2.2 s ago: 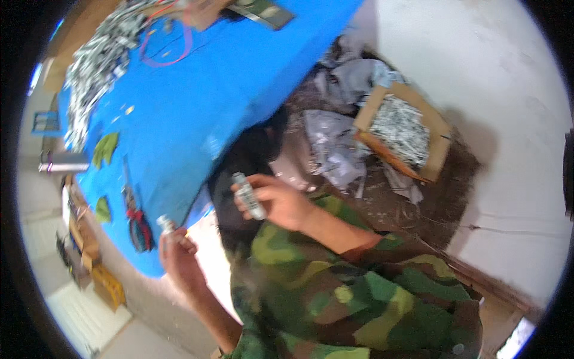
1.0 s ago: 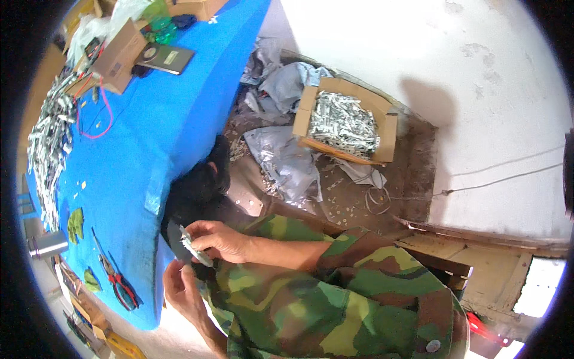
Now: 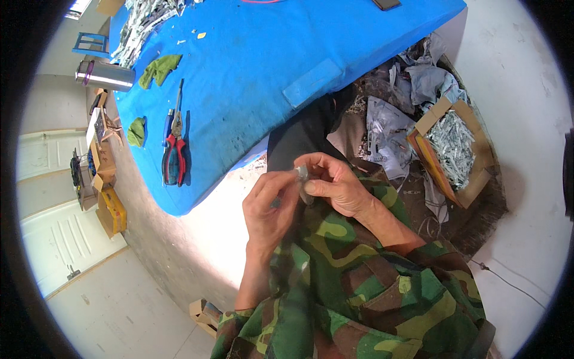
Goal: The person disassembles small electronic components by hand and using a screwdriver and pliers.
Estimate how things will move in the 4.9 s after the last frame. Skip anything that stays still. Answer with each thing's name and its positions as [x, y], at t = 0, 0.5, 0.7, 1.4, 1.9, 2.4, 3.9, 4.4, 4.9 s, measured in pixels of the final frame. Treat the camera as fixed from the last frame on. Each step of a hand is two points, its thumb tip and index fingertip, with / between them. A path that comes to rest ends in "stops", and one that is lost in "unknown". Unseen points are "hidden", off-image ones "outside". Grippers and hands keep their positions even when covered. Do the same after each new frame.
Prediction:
silver metal component body: [303, 180] [302, 179] [303, 179] [299, 173] [296, 167] [301, 162] [300, 171] [318, 160] [339, 149]
left hand: [294, 185]/[295, 174] [295, 185]/[288, 182] [290, 182]/[283, 180] [285, 177]/[282, 173] [289, 177]/[285, 171] [287, 171]/[287, 166] [285, 177]/[288, 178] [289, 172]/[295, 176] [288, 183]/[289, 178]
right hand: [307, 185]/[298, 163] [307, 182]/[298, 165] [305, 178]/[296, 161] [302, 179]/[295, 161] [302, 180]/[296, 163] [306, 173]/[303, 169] [300, 186]/[308, 178] [322, 158]/[314, 175] [347, 140]/[334, 153]

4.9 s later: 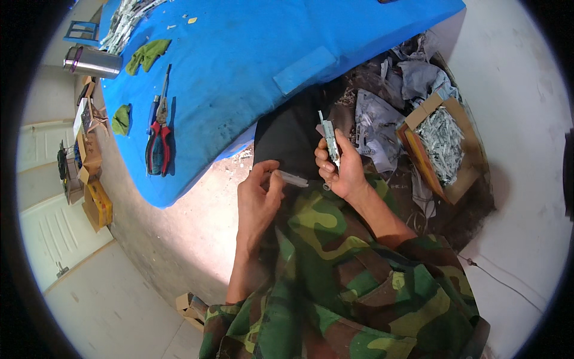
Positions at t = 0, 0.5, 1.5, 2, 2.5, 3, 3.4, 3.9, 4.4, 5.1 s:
silver metal component body: [329, 140] [341, 130] [355, 123] [340, 125] [335, 128] [314, 155] [294, 179] [284, 172] [282, 166] [283, 165]
silver metal channel strip: [291, 180] [318, 181] [255, 153] [476, 145] hidden hidden hidden hidden hidden hidden
left hand: [276, 173]/[277, 168] [325, 185]/[319, 174] [235, 148]/[237, 146] [422, 162]/[424, 130] [299, 148]/[298, 147] [293, 160]/[292, 152] [278, 161]/[284, 155] [266, 161]/[279, 155] [252, 163]/[265, 161] [274, 171]/[277, 174]
right hand: [337, 131]/[324, 144] [351, 122]/[335, 132] [369, 115]/[343, 114] [346, 124]/[326, 124] [345, 121]/[323, 121] [325, 155]/[300, 149] [304, 184]/[289, 183] [294, 182]/[284, 176] [289, 183]/[284, 161] [294, 180]/[285, 150]

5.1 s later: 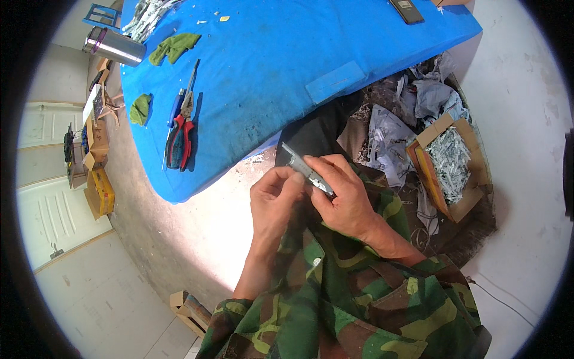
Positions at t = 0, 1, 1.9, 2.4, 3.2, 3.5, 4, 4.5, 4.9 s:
silver metal component body: [308, 171] [323, 160] [332, 162] [339, 167] [323, 148] [343, 146] [311, 154] [297, 184] [301, 186]
small dark metal clip: hidden [295, 168] [293, 167] [307, 166] hidden hidden hidden hidden hidden
left hand: [299, 176]/[300, 179] [297, 172]/[301, 170] [300, 173]/[299, 165] [315, 175]/[310, 168] [323, 154]/[324, 138] [358, 169]/[353, 148] [300, 160]/[296, 153] [280, 167]/[284, 173] [284, 170]/[288, 176]
right hand: [317, 187]/[312, 157] [334, 167]/[318, 157] [341, 169]/[324, 158] [327, 179]/[326, 179] [322, 155]/[316, 166] [326, 154]/[313, 156] [313, 168]/[304, 163] [302, 197]/[299, 186] [301, 194]/[309, 190]

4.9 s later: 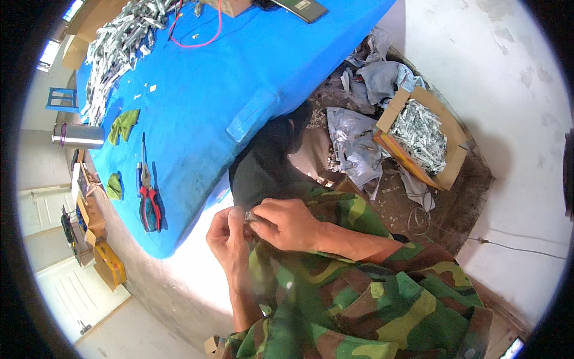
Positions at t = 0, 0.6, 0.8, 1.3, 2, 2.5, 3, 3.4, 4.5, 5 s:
silver metal component body: [253, 218] [233, 221] [230, 219] [238, 207] [238, 214] [233, 218] [230, 212] [217, 190] [222, 186] [221, 185]
red and black pliers: [148, 197] [148, 197] [148, 197] [148, 197] [148, 197] [148, 197] [148, 197] [145, 196] [132, 195] [126, 199]
left hand: [233, 209]/[241, 213] [209, 214]/[219, 216] [197, 210]/[205, 209] [206, 199]/[216, 198] [204, 206]/[217, 209] [202, 208]/[213, 219] [198, 209]/[208, 215] [146, 216]/[138, 217] [126, 211]/[126, 212] [158, 205]/[145, 202]
right hand: [255, 225]/[261, 220] [237, 228]/[239, 221] [246, 221]/[243, 216] [255, 209]/[250, 209] [253, 210]/[244, 217] [244, 221]/[243, 228] [247, 213]/[242, 218] [233, 193]/[228, 203] [237, 187]/[231, 198] [237, 186]/[226, 196]

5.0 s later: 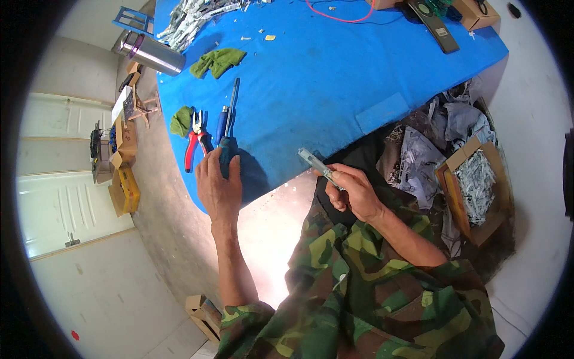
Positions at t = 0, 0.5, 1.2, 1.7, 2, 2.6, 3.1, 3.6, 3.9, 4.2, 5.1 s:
teal and black screwdriver: [229, 136] [228, 142] [253, 225] [254, 220] [255, 222] [253, 220] [256, 223] [256, 220] [256, 216] [258, 217] [257, 222]
left hand: [233, 159]/[218, 150] [229, 160]/[219, 150] [240, 247]/[232, 233] [242, 244]/[237, 230] [243, 246]/[238, 228] [247, 240]/[237, 223] [249, 242]/[239, 225] [251, 239]/[242, 222] [254, 233]/[245, 219] [254, 233]/[247, 222] [253, 240]/[244, 225]
right hand: [335, 173]/[318, 177] [328, 171]/[318, 179] [322, 172]/[312, 179] [322, 177]/[316, 186] [316, 174]/[315, 183] stops

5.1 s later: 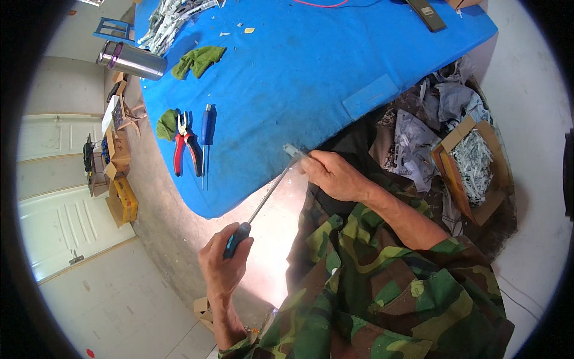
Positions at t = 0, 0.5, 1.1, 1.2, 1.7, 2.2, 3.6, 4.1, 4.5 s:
left hand: [249, 240]/[238, 225] [249, 241]/[238, 225] [251, 241]/[240, 224] [250, 243]/[241, 225] [252, 243]/[241, 226] [247, 247]/[248, 228] [249, 249]/[249, 236] [253, 245]/[245, 231] [259, 242]/[252, 235]
right hand: [304, 163]/[311, 175] [302, 164]/[310, 175] [302, 169]/[313, 170] [300, 171]/[313, 170] [298, 168]/[312, 166] [299, 169]/[310, 176] stops

